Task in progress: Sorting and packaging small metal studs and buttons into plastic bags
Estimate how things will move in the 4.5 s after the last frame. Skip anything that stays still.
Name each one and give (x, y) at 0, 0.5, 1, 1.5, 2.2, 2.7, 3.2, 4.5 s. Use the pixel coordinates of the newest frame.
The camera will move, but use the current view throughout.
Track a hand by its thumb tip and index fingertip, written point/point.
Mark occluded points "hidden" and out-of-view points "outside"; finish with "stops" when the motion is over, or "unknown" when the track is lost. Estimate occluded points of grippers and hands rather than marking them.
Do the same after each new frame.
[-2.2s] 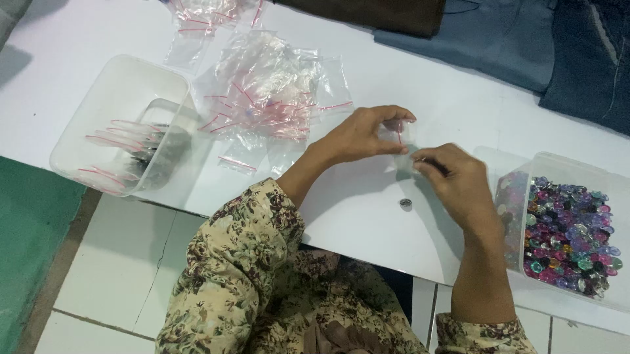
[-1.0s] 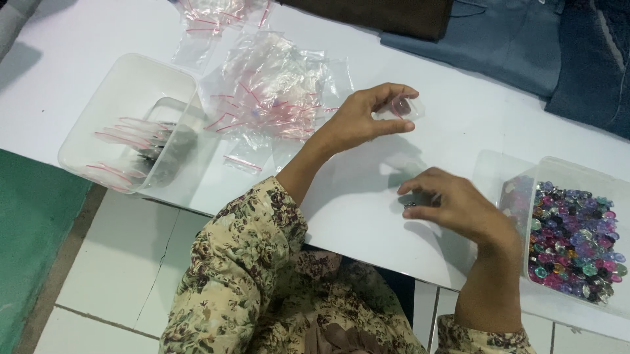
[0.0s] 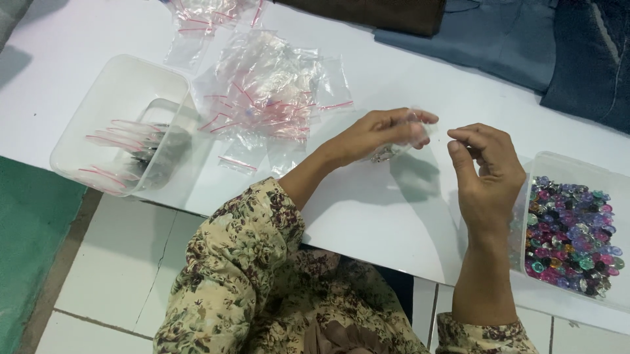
small clear zip bag with buttons: (402, 138) (407, 146) (444, 131) (443, 135) (424, 142) (422, 137) (413, 140) (119, 93)
left hand: (419, 129)/(438, 122) (414, 115)/(442, 129) (421, 145)/(424, 139) (425, 149)/(426, 148) (423, 136)/(424, 132) (423, 136)/(425, 126) (422, 139)/(422, 137) (150, 135)/(150, 125)
right hand: (455, 141)/(453, 132) (401, 158)/(411, 151) (417, 145)/(426, 141) (427, 137)/(436, 134) (409, 159)/(416, 155) (433, 138)/(438, 140) (435, 140)/(436, 135) (126, 71)/(122, 65)

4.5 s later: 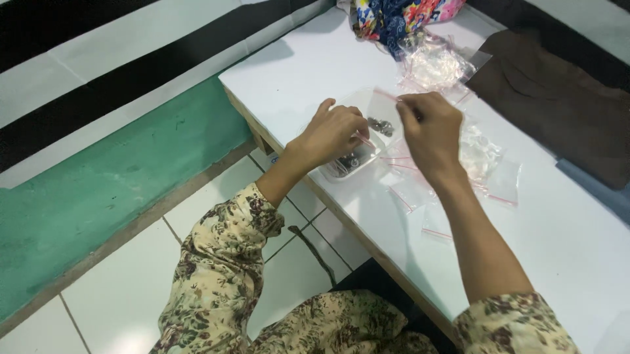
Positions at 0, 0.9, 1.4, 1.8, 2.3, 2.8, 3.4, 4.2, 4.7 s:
left hand: (359, 145)/(365, 139) (453, 200)/(466, 199) outside outside outside outside outside outside outside
right hand: (400, 104)/(400, 99) (484, 236)/(481, 216) outside outside outside outside outside outside outside

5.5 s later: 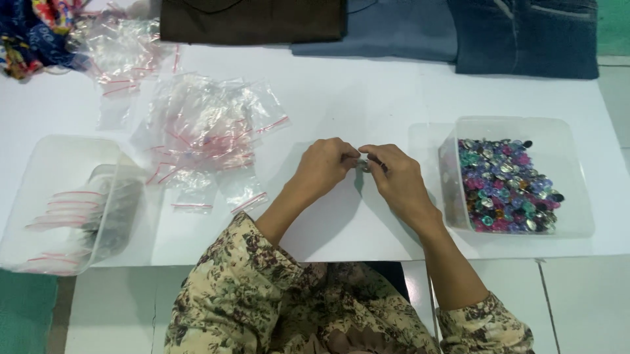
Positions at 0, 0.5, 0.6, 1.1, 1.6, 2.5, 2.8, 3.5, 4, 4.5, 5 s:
silver metal button: hidden hidden hidden hidden hidden (399, 165) (352, 173) stops
silver metal button: hidden hidden hidden hidden hidden (431, 182) (371, 176) (368, 172) stops
left hand: (350, 160)/(357, 156) (470, 154)/(485, 155) (474, 165)/(496, 168) (441, 164)/(453, 173) (470, 152)/(476, 158) (396, 164)/(403, 158) (349, 174)/(351, 169) (388, 170)/(394, 162) (476, 153)/(488, 155) (482, 152)/(481, 155) (481, 148)/(479, 153)
right hand: (371, 163)/(361, 149) (515, 180)/(505, 170) (519, 188)/(512, 176) (509, 182)/(501, 173) (521, 179)/(518, 169) (441, 188)/(439, 173) (376, 180)/(369, 171) (409, 194)/(400, 184) (530, 170)/(516, 157) (508, 184)/(499, 174) (513, 169)/(506, 159)

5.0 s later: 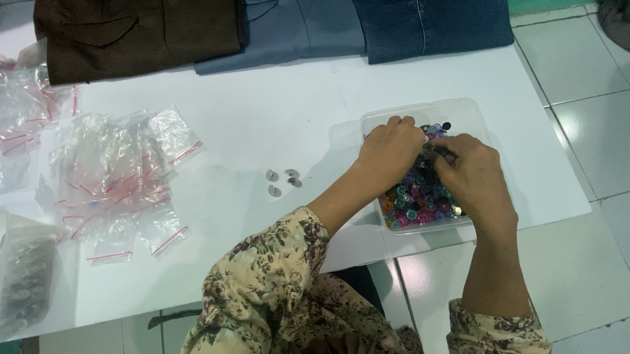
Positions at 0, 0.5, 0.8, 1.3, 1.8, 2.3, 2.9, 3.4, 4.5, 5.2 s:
silver metal button: hidden hidden (323, 170) (279, 201) stops
silver metal button: hidden hidden (389, 170) (295, 198) stops
left hand: (407, 139)/(406, 144) (412, 133)/(423, 134) (319, 170)/(326, 166) (274, 203)/(273, 198) (314, 179)/(318, 171) (386, 147)/(401, 150) (398, 156)/(400, 150) (390, 150)/(394, 147) (392, 144)/(392, 144) (408, 134)/(407, 143)
right hand: (436, 156)/(430, 147) (435, 147)/(430, 134) (388, 180)/(388, 166) (293, 203)/(290, 197) (338, 209)/(336, 199) (437, 149)/(423, 136) (427, 148)/(422, 146) (428, 147)/(420, 148) (434, 158)/(424, 146) (440, 145)/(431, 140)

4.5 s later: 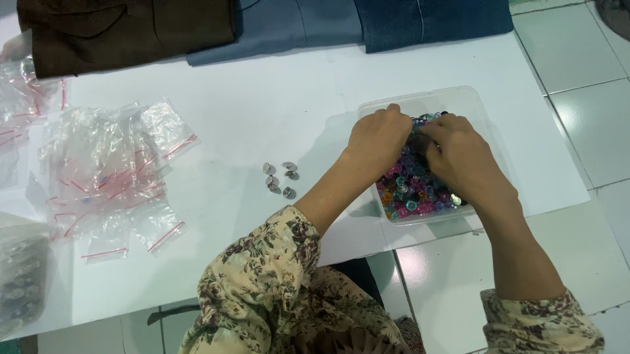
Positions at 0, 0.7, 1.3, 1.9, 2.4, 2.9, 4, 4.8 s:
silver metal button: hidden hidden (392, 145) (281, 201) (277, 198) stops
silver metal button: hidden hidden (415, 138) (300, 202) (294, 200) (289, 199) stops
left hand: (389, 133)/(390, 134) (406, 124)/(405, 132) (384, 144)/(383, 145) (268, 206)/(266, 203) (287, 188)/(292, 179) (386, 137)/(399, 139) (401, 119)/(405, 130) (303, 152)/(313, 143)
right hand: (432, 147)/(421, 135) (438, 133)/(429, 128) (417, 141)/(418, 139) (296, 202)/(293, 200) (328, 206)/(321, 196) (431, 138)/(412, 131) (444, 134)/(430, 123) (375, 149)/(366, 138)

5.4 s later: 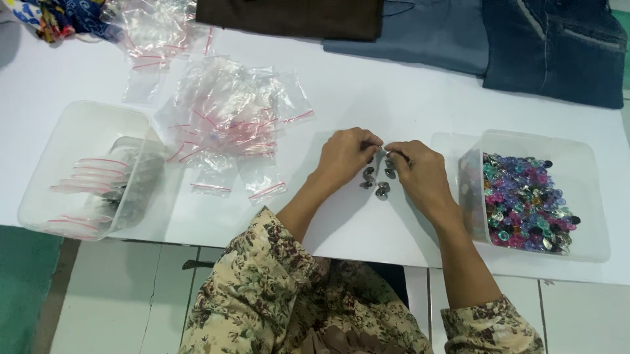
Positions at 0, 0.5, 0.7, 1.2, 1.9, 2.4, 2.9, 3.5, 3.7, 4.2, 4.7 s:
small clear zip bag: (262, 179) (262, 179) (262, 179) (262, 179) (262, 179) (259, 179) (273, 187) (369, 120) (370, 112) (361, 120) (370, 135)
left hand: (374, 148)/(378, 145) (369, 145)/(375, 141) (364, 143)/(370, 138) (364, 144)/(369, 139) (358, 139)/(364, 131) (260, 207)/(261, 192) (273, 217)/(268, 192) (357, 115)/(350, 117) (357, 111)/(354, 110) (348, 122)/(345, 122) (369, 147)/(366, 108)
right hand: (395, 153)/(387, 148) (399, 151)/(391, 145) (401, 151)/(392, 146) (401, 152)/(392, 148) (393, 154)/(386, 150) (308, 195)/(297, 190) (288, 205)/(282, 202) (401, 117)/(399, 109) (397, 116)/(395, 112) (367, 133)/(367, 119) (366, 141)/(368, 137)

